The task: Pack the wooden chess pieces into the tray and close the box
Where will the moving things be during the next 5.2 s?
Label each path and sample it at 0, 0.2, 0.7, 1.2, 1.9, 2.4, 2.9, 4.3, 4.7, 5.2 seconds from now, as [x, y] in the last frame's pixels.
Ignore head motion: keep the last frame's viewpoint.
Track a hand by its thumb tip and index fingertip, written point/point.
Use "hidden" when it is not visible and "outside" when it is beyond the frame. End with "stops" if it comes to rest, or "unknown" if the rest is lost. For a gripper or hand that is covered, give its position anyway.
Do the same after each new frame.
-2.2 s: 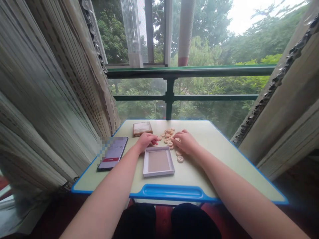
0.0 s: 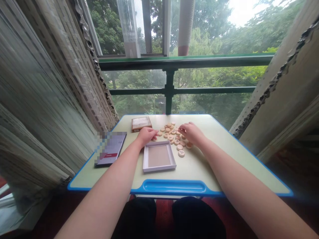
left hand: [159, 130]/[158, 135] [159, 131]/[158, 135] [159, 131]/[158, 135] [161, 133]/[158, 138] [158, 133]/[158, 136] [158, 134]/[159, 136] [158, 133]/[159, 135] [161, 136]/[160, 140] [164, 139]/[163, 141] [163, 138]/[162, 140]
right hand: [178, 129]/[179, 131] [180, 130]/[179, 130] [170, 135]/[170, 134] [172, 135]/[172, 135] [176, 134]/[174, 133] [172, 138]/[171, 138] [171, 141]/[170, 140] [178, 146]/[180, 147] [179, 142]/[183, 147] [174, 135]/[172, 134]

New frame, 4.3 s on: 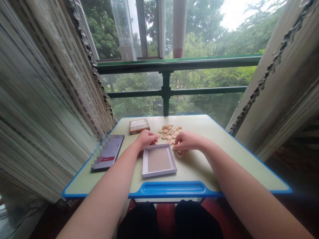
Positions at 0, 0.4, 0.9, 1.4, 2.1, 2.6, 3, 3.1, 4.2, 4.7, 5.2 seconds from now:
left hand: [159, 137]/[158, 141] [162, 140]/[161, 142] [162, 139]/[161, 141] [161, 137]/[160, 140] [159, 136]/[159, 140] [159, 135]/[160, 140] [159, 135]/[160, 140] [159, 135]/[159, 140] [157, 134]/[158, 133] [159, 137]/[158, 136] [159, 139]/[157, 137]
right hand: [176, 147]/[179, 147] [177, 142]/[181, 147] [172, 136]/[170, 135] [171, 137]/[171, 137] [170, 134]/[174, 139] [169, 137]/[169, 136] [173, 136]/[170, 135] [174, 137]/[169, 136] [172, 133]/[172, 136] [176, 135]/[174, 137] [187, 133]/[186, 131]

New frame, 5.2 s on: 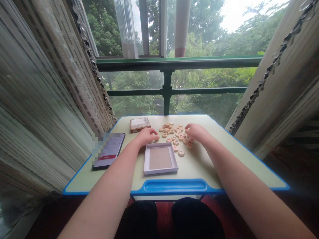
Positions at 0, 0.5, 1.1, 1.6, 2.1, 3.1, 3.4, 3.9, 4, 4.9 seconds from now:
round wooden chess piece: [157, 138] [161, 138] stops
left hand: [160, 138]/[157, 136] [161, 137]/[158, 136] [165, 141]/[164, 138] [164, 140]/[162, 138] [161, 138]/[162, 136] [161, 134]/[159, 137] stops
right hand: [188, 132]/[186, 130] [187, 134]/[185, 133] [183, 134]/[181, 134] [183, 134]/[180, 134] [182, 135]/[180, 135] [177, 133]/[175, 133] [179, 132]/[176, 130] [177, 131]/[175, 131] [178, 127]/[176, 129] [183, 131]/[179, 130]

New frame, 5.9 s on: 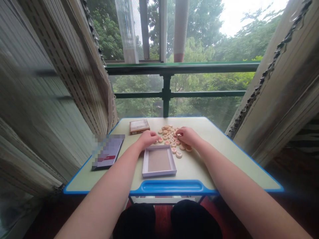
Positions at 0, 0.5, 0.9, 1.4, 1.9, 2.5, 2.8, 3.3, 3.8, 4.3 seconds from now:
left hand: [159, 137]/[158, 139] [159, 137]/[158, 140] [160, 137]/[158, 140] [160, 137]/[158, 140] [160, 138]/[159, 140] [161, 138]/[159, 140] [162, 138]/[160, 140] [167, 139]/[163, 141] [170, 141]/[166, 143] [167, 141]/[162, 143]
right hand: [180, 136]/[176, 135] [176, 134]/[176, 136] [183, 135]/[176, 132] [181, 136]/[179, 136] [182, 135]/[181, 138] [184, 143]/[187, 146] [180, 141]/[186, 144] [178, 137]/[184, 140] [180, 138]/[182, 139] [183, 143]/[185, 143]

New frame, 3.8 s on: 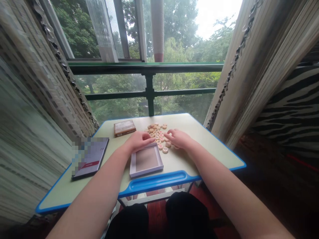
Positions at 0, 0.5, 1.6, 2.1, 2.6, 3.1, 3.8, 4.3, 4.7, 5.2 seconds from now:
round wooden chess piece: hidden hidden hidden hidden hidden [174, 141] [173, 141] [172, 143] [172, 145] [171, 147]
right hand: [164, 134]/[166, 135] [167, 139]/[169, 138] [171, 146]/[169, 143] [170, 146]/[168, 142] [170, 145]/[167, 145] [174, 142]/[168, 137] [175, 144]/[170, 138] [174, 145]/[172, 142] [173, 143]/[170, 143] [169, 135]/[173, 138]

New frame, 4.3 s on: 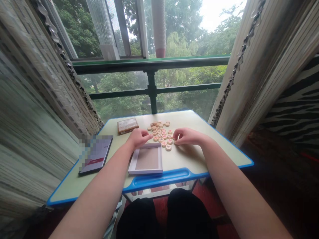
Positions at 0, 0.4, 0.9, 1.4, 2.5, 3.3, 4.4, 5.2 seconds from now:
left hand: [153, 136]/[149, 139] [152, 135]/[149, 139] [152, 134]/[149, 138] [150, 132]/[147, 139] [141, 125]/[144, 125] [141, 133]/[148, 129] stops
right hand: [177, 143]/[175, 140] [176, 141]/[173, 141] [172, 133]/[176, 135] [164, 129]/[162, 129] [154, 129]/[154, 128] [151, 128]/[152, 129] [151, 131]/[150, 131] [153, 130]/[148, 129]

